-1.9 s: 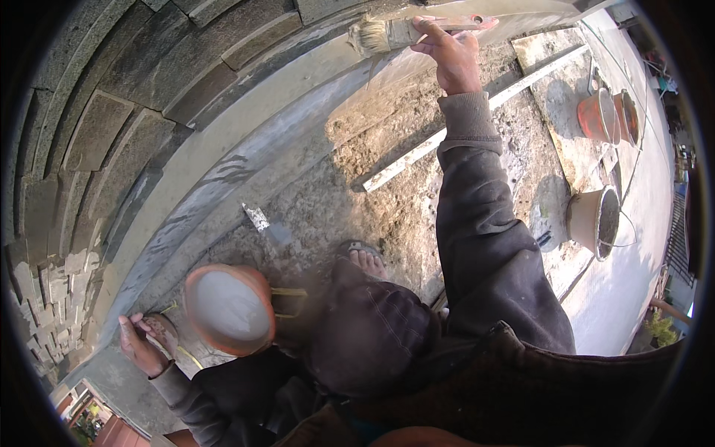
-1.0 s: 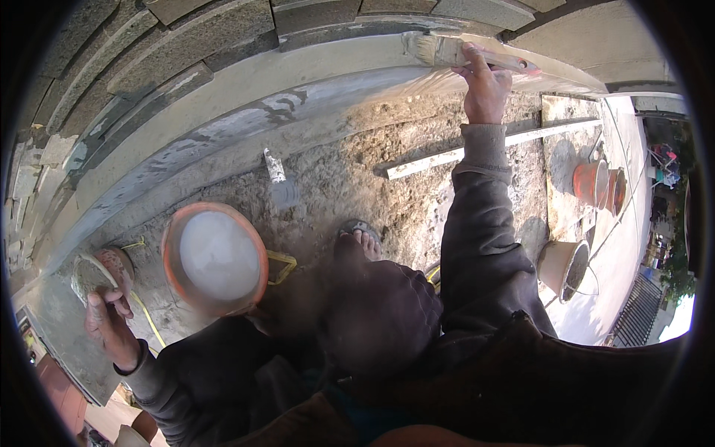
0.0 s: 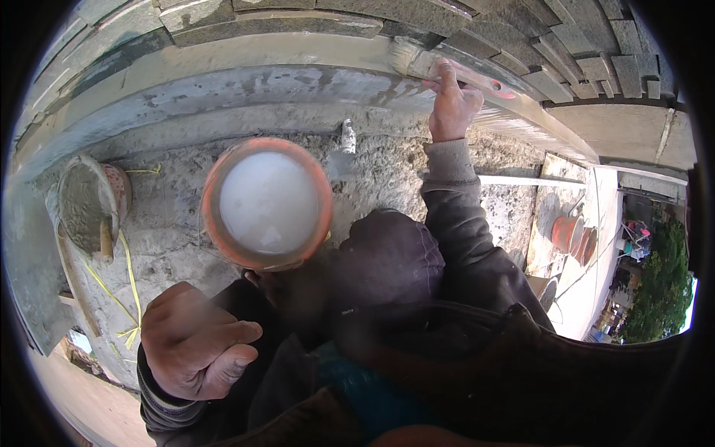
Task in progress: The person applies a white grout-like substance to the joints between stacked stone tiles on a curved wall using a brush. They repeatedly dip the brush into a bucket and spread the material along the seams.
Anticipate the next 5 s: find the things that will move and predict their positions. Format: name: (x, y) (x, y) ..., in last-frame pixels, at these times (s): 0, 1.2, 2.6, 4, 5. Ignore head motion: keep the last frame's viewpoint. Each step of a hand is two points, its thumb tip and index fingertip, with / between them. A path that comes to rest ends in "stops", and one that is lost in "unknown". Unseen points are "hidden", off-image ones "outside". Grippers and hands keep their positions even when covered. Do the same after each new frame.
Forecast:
paintbrush with red-tipped handle: (447, 70) (139, 122) (493, 101) (364, 36) (165, 50)
left hand: (271, 351)/(248, 329) (291, 405)/(260, 401) (338, 354)/(312, 350) (323, 370)/(308, 367) (315, 392)/(328, 381)
right hand: (448, 63)/(448, 61) (141, 131)/(138, 119) (493, 91)/(495, 98) (346, 25)/(351, 25) (153, 51)/(162, 44)

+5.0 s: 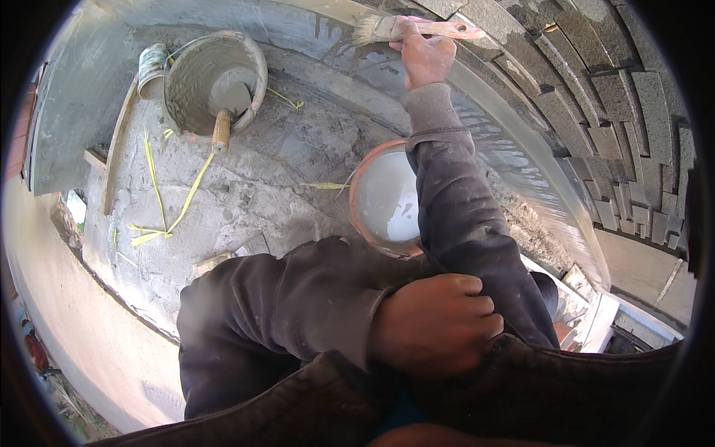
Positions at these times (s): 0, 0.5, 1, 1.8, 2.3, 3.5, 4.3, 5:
paintbrush with red-tipped handle: (413, 29) (402, 89) (412, 210) (562, 175) (580, 202) (590, 233) (536, 175) (577, 228)
left hand: (456, 348)/(485, 334) (464, 352)/(454, 346) (457, 338)/(459, 329) (473, 197)/(448, 204) (449, 148)/(423, 157) (431, 133)/(405, 138) (457, 146)/(435, 154) (458, 144)/(435, 153)
right hand: (407, 21)/(410, 20) (380, 90)/(384, 83) (411, 210)/(415, 197) (559, 174)/(558, 173) (582, 200)/(580, 199) (593, 235)/(592, 238) (532, 181)/(539, 173) (576, 224)/(584, 221)

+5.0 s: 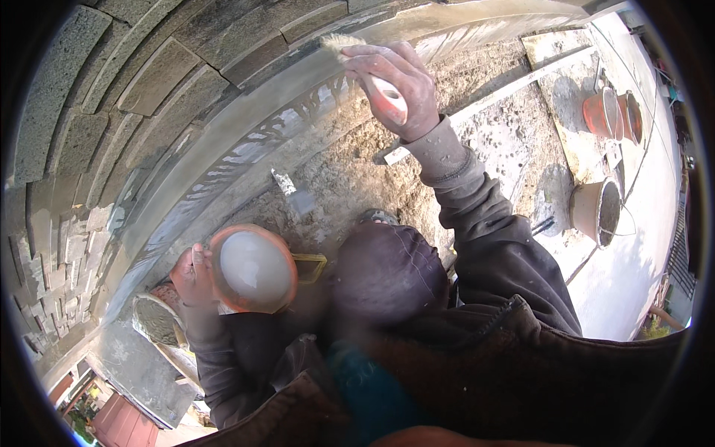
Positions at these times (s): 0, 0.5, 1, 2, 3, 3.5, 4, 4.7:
paintbrush with red-tipped handle: (366, 76) (362, 79) (235, 259) (310, 83) (246, 115) (210, 127) (223, 144) (180, 255)
thin metal nail: (193, 264) (182, 291) hidden hidden (178, 310) hidden hidden hidden
left hand: (195, 245)/(205, 257) (180, 276)/(194, 281) (154, 329)/(172, 321) (161, 273)/(177, 279) (167, 289)/(184, 292) (169, 341)/(187, 341) (201, 379)/(207, 380) (220, 390)/(217, 388)
right hand: (364, 71)/(354, 61) (336, 100)/(332, 83) (238, 268)/(232, 259) (322, 80)/(313, 73) (252, 111)/(250, 103) (188, 147)/(176, 144) (220, 152)/(201, 156) (189, 264)/(177, 269)

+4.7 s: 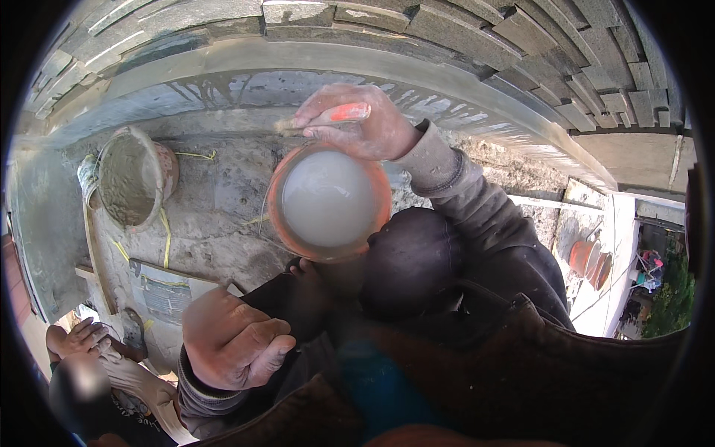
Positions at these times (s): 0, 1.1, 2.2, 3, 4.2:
paintbrush with red-tipped handle: (324, 117) (410, 42) (309, 20) (316, 148) outside
left hand: (300, 337)/(277, 331) (373, 333)/(346, 325) (361, 339)/(325, 335) (369, 343)/(335, 339) (169, 114)/(166, 105)
right hand: (316, 136)/(302, 127) (373, 35)/(376, 29) (293, 21)/(297, 11) (299, 141)/(299, 133) outside

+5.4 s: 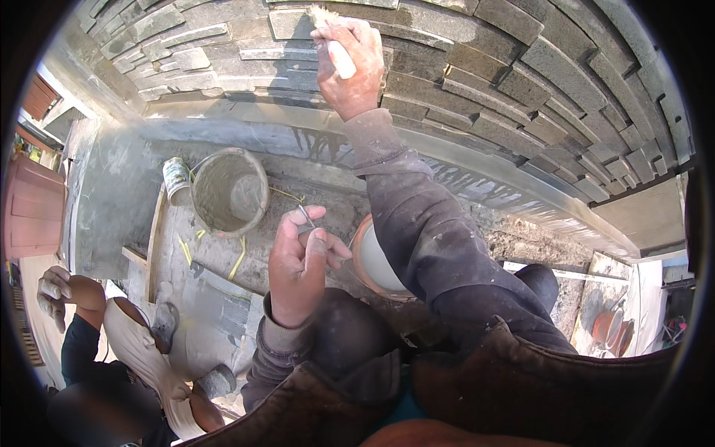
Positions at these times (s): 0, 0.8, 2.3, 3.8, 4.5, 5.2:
paintbrush with red-tipped handle: (333, 45) (392, 41) (295, 23) outside (517, 15) outside
thin metal nail: (307, 217) (334, 275) (335, 264) (325, 268) (334, 255) (341, 253)
left hand: (312, 233)/(315, 213) (331, 269)/(332, 262) (339, 260)/(336, 251) (329, 263)/(325, 255) (330, 253)/(331, 247) (348, 249)/(338, 242)
right hand: (323, 50)/(322, 41) (374, 41)/(374, 30) (285, 42)/(273, 27) outside outside outside

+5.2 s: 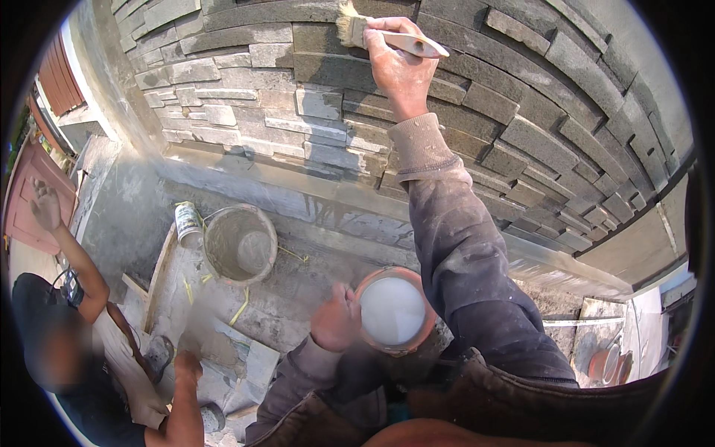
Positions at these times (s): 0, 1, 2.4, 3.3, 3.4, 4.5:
paintbrush with red-tipped handle: (387, 36) (500, 36) outside (459, 250) (453, 251) (632, 169)
thin metal nail: (347, 304) hidden (361, 298) hidden hidden (530, 170)
left hand: (354, 301)/(346, 294) (343, 293)/(338, 287) (363, 297)/(356, 293) (573, 413)/(588, 377) (591, 390)/(609, 344) (540, 180)/(529, 175)
right hand: (379, 28)/(378, 26) (467, 4)/outside outside (456, 257)/(452, 247) (453, 258)/(449, 248) (620, 160)/(623, 152)

